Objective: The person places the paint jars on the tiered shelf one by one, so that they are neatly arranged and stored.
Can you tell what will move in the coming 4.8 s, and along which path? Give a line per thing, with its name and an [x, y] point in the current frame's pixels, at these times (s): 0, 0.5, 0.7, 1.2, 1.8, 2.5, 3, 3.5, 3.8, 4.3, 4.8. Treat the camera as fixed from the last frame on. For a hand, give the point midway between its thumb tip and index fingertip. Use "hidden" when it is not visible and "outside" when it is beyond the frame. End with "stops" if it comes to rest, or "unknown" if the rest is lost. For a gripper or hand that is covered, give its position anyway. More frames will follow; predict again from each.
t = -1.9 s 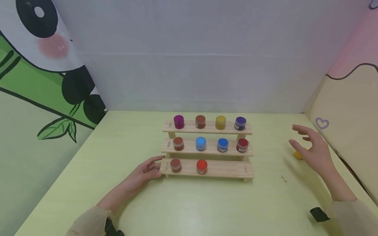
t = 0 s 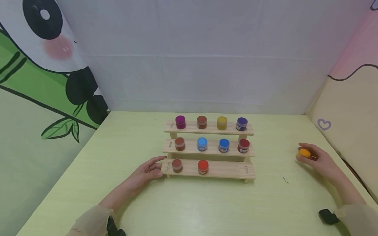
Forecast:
yellow paint jar with orange lid: [304, 154] [303, 155] [303, 155] [303, 155] [298, 155] [285, 149] [273, 149] [262, 154] [255, 157] [245, 162] [235, 167]
right hand: [292, 151] [295, 154] [295, 154] [295, 156] [292, 155] [277, 149] [265, 149] [255, 153] [248, 157] [238, 161] [229, 166]

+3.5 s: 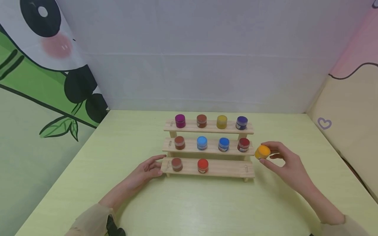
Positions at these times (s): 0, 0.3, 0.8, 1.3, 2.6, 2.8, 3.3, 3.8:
yellow paint jar with orange lid: [262, 153] [255, 156] [245, 161] [235, 165] [226, 164] [226, 165] [225, 165] hidden
right hand: [255, 152] [248, 156] [238, 160] [229, 165] [220, 164] stops

